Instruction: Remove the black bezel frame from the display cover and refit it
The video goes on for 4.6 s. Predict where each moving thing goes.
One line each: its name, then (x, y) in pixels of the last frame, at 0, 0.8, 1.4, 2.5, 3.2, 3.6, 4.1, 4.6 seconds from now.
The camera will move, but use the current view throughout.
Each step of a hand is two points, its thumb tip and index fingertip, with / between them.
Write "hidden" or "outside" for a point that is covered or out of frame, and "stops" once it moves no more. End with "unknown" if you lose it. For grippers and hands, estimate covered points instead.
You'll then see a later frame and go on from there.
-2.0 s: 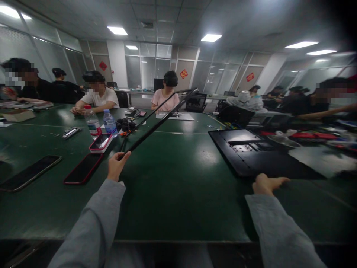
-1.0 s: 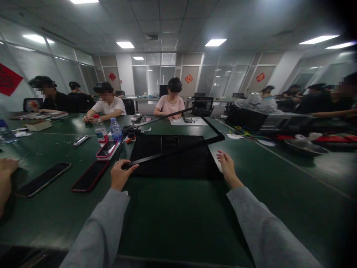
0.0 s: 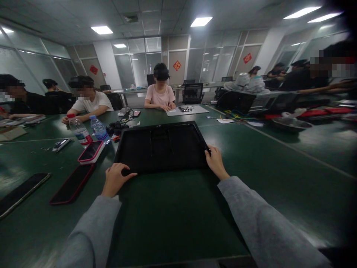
left hand: (135, 173)/(128, 170) (116, 163)/(113, 160) (121, 158)/(115, 150) (128, 161)/(129, 156) (116, 161)/(111, 161) stops
right hand: (206, 151)/(204, 145) (201, 149)/(200, 145) (201, 149)/(200, 143) (170, 158)/(165, 155) (173, 160)/(164, 158) (174, 152)/(170, 150) (143, 191)/(145, 188) (186, 152)/(179, 149)

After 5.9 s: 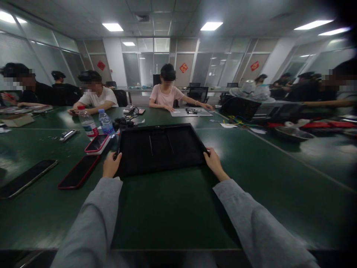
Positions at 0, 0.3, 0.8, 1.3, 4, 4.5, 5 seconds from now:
black bezel frame: (161, 147) (161, 148) (160, 148) (162, 147) hidden (215, 124) (175, 144)
black display cover: (161, 148) (160, 148) (160, 148) (162, 148) hidden (277, 149) (277, 149)
left hand: (121, 153)/(117, 153) (121, 153)/(117, 153) (120, 153)/(117, 153) (134, 153)/(127, 141) (127, 159)/(128, 156) (129, 158)/(127, 154) (122, 147)/(126, 152)

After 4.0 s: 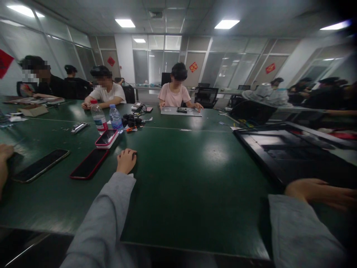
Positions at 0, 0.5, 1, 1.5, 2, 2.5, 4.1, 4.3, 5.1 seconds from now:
black bezel frame: hidden (229, 126) (186, 144) (175, 134) (173, 135) (174, 134) (171, 134) (169, 132) (168, 133)
left hand: (135, 155)/(137, 153) (137, 154)/(136, 150) (132, 143)/(135, 148) (133, 146)/(134, 151) (130, 144)/(131, 150) stops

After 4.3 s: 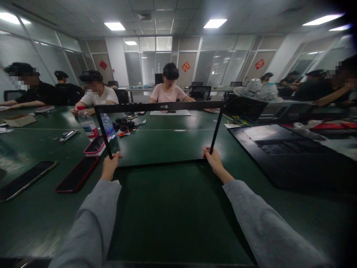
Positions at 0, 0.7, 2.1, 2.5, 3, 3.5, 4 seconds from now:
black bezel frame: (161, 135) (160, 135) (160, 149) (160, 148) (159, 152) stops
right hand: (204, 147)/(205, 149) (210, 146)/(210, 146) (203, 152)/(203, 151) stops

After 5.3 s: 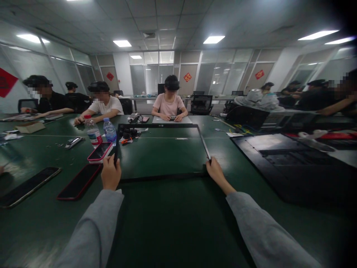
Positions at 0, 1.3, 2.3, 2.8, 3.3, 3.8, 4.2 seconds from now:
black bezel frame: (161, 151) (160, 160) (165, 143) (161, 158) (161, 164) stops
left hand: (118, 160)/(114, 155) (118, 167)/(116, 163) (115, 158)/(107, 150) (118, 164)/(117, 160) (121, 167)/(119, 165) (136, 186)/(134, 176) (131, 183)/(127, 179)
right hand: (207, 161)/(206, 157) (205, 161)/(202, 159) (211, 155)/(211, 153) (205, 159)/(204, 157) (205, 163)/(204, 161) (208, 167)/(206, 163) (214, 165)/(211, 161)

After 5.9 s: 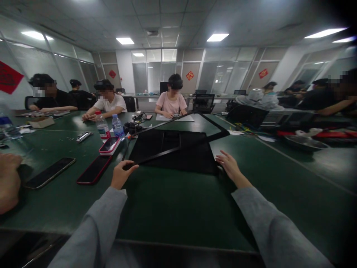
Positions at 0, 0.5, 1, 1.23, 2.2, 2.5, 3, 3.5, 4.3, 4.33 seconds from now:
black bezel frame: (176, 137) (172, 144) (171, 147) (170, 148) (169, 150) (171, 150) (170, 150) (167, 153) stops
left hand: (138, 165)/(134, 163) (144, 166)/(139, 162) (144, 167)/(140, 164) (141, 162)/(139, 159) (130, 159)/(127, 155) (131, 159)/(127, 155) (130, 159)/(127, 155) (128, 159)/(124, 156) stops
right hand: (220, 156)/(219, 152) (212, 153)/(213, 146) (211, 156)/(210, 149) (210, 158)/(210, 151) stops

